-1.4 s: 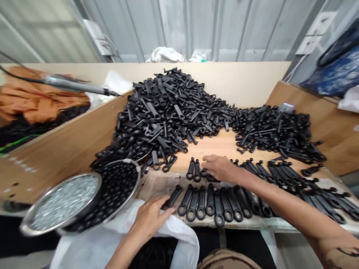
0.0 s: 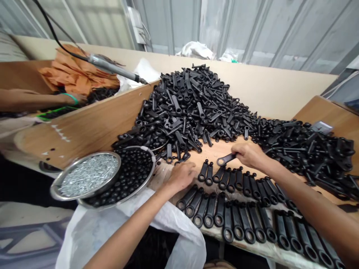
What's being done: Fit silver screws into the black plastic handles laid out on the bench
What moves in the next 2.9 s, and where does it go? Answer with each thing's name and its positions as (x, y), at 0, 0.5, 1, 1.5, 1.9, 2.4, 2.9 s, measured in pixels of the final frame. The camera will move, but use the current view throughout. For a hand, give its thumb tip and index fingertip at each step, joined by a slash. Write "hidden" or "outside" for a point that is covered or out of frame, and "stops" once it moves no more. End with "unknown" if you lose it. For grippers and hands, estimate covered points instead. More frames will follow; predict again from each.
black plastic handle with ring end: (226, 159) (194, 171) (207, 170) (195, 170) (194, 169) (195, 173) (195, 173)
left hand: (195, 171)/(196, 168) (190, 180)/(192, 178) (208, 168)/(204, 165) (193, 177)/(191, 173) (194, 175)/(191, 171) (197, 210)/(193, 195) (219, 229)/(225, 218)
right hand: (239, 154)/(235, 156) (208, 164)/(201, 165) (229, 170)/(228, 166) (220, 167)/(217, 168) (229, 172)/(224, 170) outside (279, 243)/(274, 235)

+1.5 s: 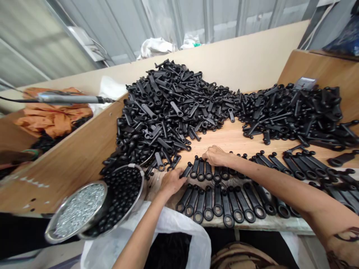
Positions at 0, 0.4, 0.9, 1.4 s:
left hand: (185, 178)/(184, 174) (186, 176)/(183, 173) (192, 209)/(188, 196) (218, 220)/(223, 207)
right hand: (209, 159)/(207, 162) (216, 163)/(212, 161) outside/(351, 184) (277, 217)/(272, 210)

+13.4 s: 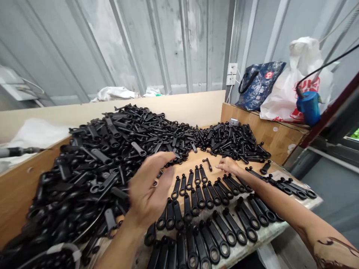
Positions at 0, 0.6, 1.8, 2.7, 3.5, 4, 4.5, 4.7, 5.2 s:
black plastic handle with ring end: (265, 167) (265, 167) (265, 167) (265, 167) (265, 167) (265, 167) (265, 167) (265, 167) (282, 166)
black plastic handle with ring end: hidden hidden hidden hidden hidden hidden (272, 158) (272, 158) (282, 160)
left hand: (172, 172)/(173, 161) (220, 168)/(215, 166) (273, 165)/(267, 162) (270, 160)/(268, 155) (251, 155)/(251, 149) (272, 153)/(270, 151) (262, 140)/(258, 139) (260, 139)/(257, 139) (281, 160)/(281, 160)
right hand: (216, 167)/(220, 168) (307, 170)/(305, 170) (295, 178)/(291, 179) (296, 177)/(293, 179) (295, 177)/(291, 180) (296, 177)/(292, 180) (295, 177)/(292, 182) (295, 177)/(293, 181) (295, 167)/(289, 166)

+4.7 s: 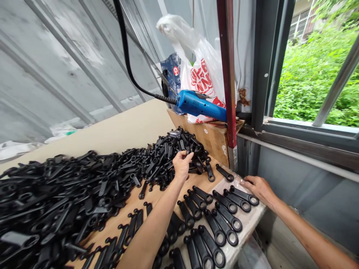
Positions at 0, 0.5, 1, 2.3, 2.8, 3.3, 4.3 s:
black plastic handle with ring end: (224, 173) (228, 172) (238, 173) (233, 174) (225, 172) stops
black plastic handle with ring end: (210, 171) (219, 170) (224, 175) (225, 177) (219, 179) (217, 175) hidden
left hand: (191, 152)/(190, 153) (216, 174)/(216, 173) (219, 179)/(222, 172) (217, 181)/(213, 180) (207, 177)/(205, 175) (206, 182)/(202, 179) (222, 172)/(219, 169)
right hand: (242, 182)/(243, 185) (233, 176)/(229, 174) (236, 175)/(232, 172) (244, 182)/(238, 178) (230, 178)/(226, 176) (225, 182)/(223, 182) (251, 186)/(247, 185)

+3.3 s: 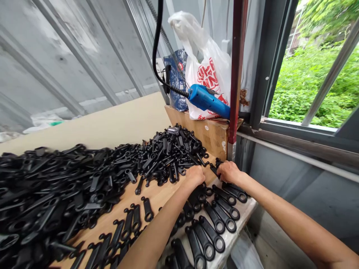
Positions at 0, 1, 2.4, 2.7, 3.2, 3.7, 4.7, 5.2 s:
black plastic handle with ring end: hidden hidden hidden hidden (164, 187) (159, 197) (164, 206) (172, 209)
left hand: (205, 176)/(201, 174) (220, 167)/(217, 164) (211, 164)/(209, 161) (209, 159)/(208, 155) (166, 183)/(167, 179) (152, 193)/(156, 188) (162, 196)/(162, 194) (170, 200)/(169, 198)
right hand: (223, 176)/(221, 176) (246, 179)/(243, 179) (247, 179)/(244, 180) (247, 180)/(244, 181) (247, 180)/(246, 181) (198, 202)/(197, 204) (182, 216)/(183, 218) (183, 217)/(182, 219)

